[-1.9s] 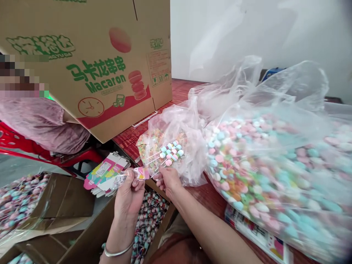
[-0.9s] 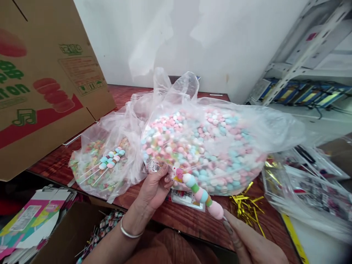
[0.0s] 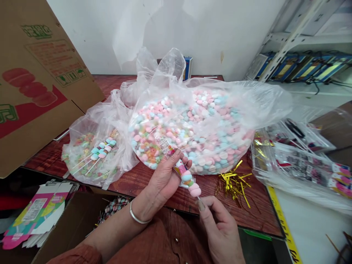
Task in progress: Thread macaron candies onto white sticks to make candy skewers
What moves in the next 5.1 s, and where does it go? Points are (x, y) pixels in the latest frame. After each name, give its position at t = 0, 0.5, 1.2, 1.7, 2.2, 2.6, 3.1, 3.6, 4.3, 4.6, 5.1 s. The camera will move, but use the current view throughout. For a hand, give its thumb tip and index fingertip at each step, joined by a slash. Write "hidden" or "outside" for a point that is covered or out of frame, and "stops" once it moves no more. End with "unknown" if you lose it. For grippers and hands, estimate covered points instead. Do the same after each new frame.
clear printed candy wrapper: (169, 151) (176, 154) (188, 157) (180, 154) (186, 155) (186, 151) (184, 153) (187, 155) (191, 154) (189, 153) (199, 156)
pastel macaron candy skewer: (187, 177) (189, 178) (193, 168) (193, 169) (195, 165) (195, 165) (193, 164) (195, 165) (198, 163) (196, 160) (204, 156)
left hand: (182, 149)/(179, 152) (187, 151)/(184, 157) (197, 160)/(198, 168) (189, 146)/(189, 148) (195, 152)/(198, 155) (195, 149)/(197, 153) (194, 150)/(194, 151) (197, 150)/(194, 154) (199, 151)/(201, 163) (199, 154)/(201, 162) (214, 173)/(215, 179)
right hand: (199, 202)/(196, 212) (199, 200)/(199, 212) (198, 194)/(194, 202) (205, 196)/(201, 197) (201, 188)/(195, 193) (199, 190)/(195, 198) (202, 186)/(196, 193) (201, 190)/(197, 188) (204, 181)/(199, 193) (202, 188)/(196, 192) (207, 180)/(200, 183)

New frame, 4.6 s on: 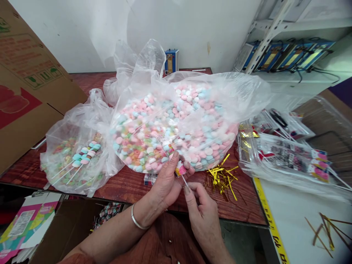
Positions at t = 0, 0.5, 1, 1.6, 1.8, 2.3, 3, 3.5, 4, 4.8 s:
clear printed candy wrapper: (171, 153) (183, 154) (181, 165) (176, 165) (183, 167) (166, 162) (191, 177) (203, 182) (203, 165) (206, 170)
pastel macaron candy skewer: (175, 161) (184, 156) (181, 165) (176, 167) (183, 168) (167, 164) (191, 177) (203, 182) (202, 166) (204, 171)
gold twist tie: hidden hidden hidden hidden hidden (212, 198) (211, 195) (190, 187) (189, 179) (189, 180)
left hand: (180, 153)/(184, 160) (197, 171)/(200, 176) (192, 181)/(197, 179) (187, 182)/(192, 180) (188, 188)/(194, 182) (173, 176)/(173, 174) (174, 180)/(181, 183) (186, 189)/(191, 187) (193, 179)/(192, 177) (187, 181)/(196, 175)
right hand: (186, 187)/(181, 191) (191, 179)/(185, 182) (192, 183)/(189, 188) (187, 186)/(183, 188) (189, 187)/(183, 190) (209, 200)/(206, 200) (211, 199)/(209, 204) (193, 193)/(189, 204) (193, 182)/(192, 184) (193, 185)/(189, 187)

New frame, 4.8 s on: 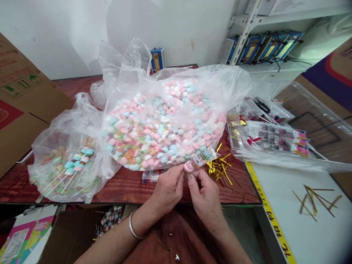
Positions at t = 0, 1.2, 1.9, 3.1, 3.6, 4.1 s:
clear printed candy wrapper: (200, 159) (190, 225) hidden hidden hidden hidden
pastel macaron candy skewer: (198, 161) (190, 225) hidden hidden hidden hidden
gold twist tie: (185, 171) (193, 185) hidden hidden hidden hidden
clear printed candy wrapper: (154, 176) (154, 176) (156, 175) (158, 175) (151, 178) (44, 206)
left hand: (183, 172)/(192, 166) (189, 204)/(202, 184) (91, 227)/(90, 224) (164, 165)/(160, 170) (156, 167)/(157, 169) (52, 195)/(66, 198)
right hand: (189, 175)/(186, 178) (190, 186)/(194, 197) (173, 176)/(171, 180) (180, 178)/(184, 198) (175, 187)/(168, 179) (96, 181)/(91, 185)

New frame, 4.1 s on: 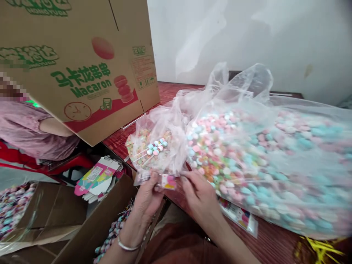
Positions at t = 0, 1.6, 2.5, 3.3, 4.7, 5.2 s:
clear printed candy wrapper: (157, 180) (244, 188) (251, 195) (260, 197) (277, 194) (287, 192)
pastel macaron candy skewer: (159, 148) (292, 246) (303, 256) (304, 253) (284, 230) (287, 229)
left hand: (159, 173)/(156, 177) (246, 181)/(237, 179) (256, 188)/(243, 183) (266, 189)/(250, 186) (291, 193)/(285, 194) (296, 194)/(290, 200)
right hand: (183, 179)/(177, 179) outside outside outside outside outside

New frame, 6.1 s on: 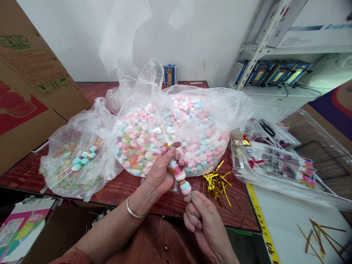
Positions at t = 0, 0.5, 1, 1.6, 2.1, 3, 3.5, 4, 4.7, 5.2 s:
clear printed candy wrapper: (168, 153) (172, 155) (174, 156) (175, 158) (180, 159) (182, 165) (184, 164) (175, 167) (173, 167) (174, 174)
pastel macaron candy skewer: (179, 175) (181, 174) (181, 172) (181, 173) (182, 167) (182, 166) (185, 165) (175, 169) (174, 169) (174, 175)
left hand: (177, 147)/(179, 143) (178, 149)/(183, 154) (176, 150)/(181, 146) (187, 153)/(185, 155) (189, 159)/(191, 162) (195, 159)/(192, 164) (199, 176)/(200, 185) (179, 182)/(185, 182) (178, 185)/(179, 183) (179, 189)/(178, 187)
right hand: (194, 192)/(187, 201) (191, 193)/(189, 206) (194, 191)/(188, 200) (189, 196)/(185, 200) (192, 195)/(187, 202) (192, 190)/(188, 193) (195, 184)/(189, 188) (182, 187)/(175, 188) (177, 192)/(175, 198) (196, 199)/(192, 203)

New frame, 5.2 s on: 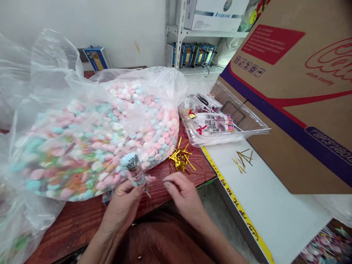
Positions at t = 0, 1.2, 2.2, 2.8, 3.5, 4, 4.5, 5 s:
clear printed candy wrapper: (135, 172) (176, 164) (168, 154) (169, 181) (140, 217) hidden hidden hidden
pastel macaron candy skewer: (136, 173) (176, 164) (167, 155) (169, 181) (140, 217) hidden hidden hidden
gold twist tie: hidden (166, 173) (160, 170) (153, 182) (145, 198) hidden hidden hidden
clear printed candy wrapper: hidden hidden hidden (110, 198) (110, 198) (127, 190) (124, 196) (118, 195)
left hand: (145, 184)/(145, 182) (159, 174)/(166, 167) (157, 171)/(165, 166) (158, 187)/(178, 186) (145, 218)/(148, 176) outside (121, 187)/(130, 182) (118, 188)/(113, 182)
right hand: (166, 183)/(164, 188) (169, 175)/(169, 185) (165, 175)/(162, 171) unknown

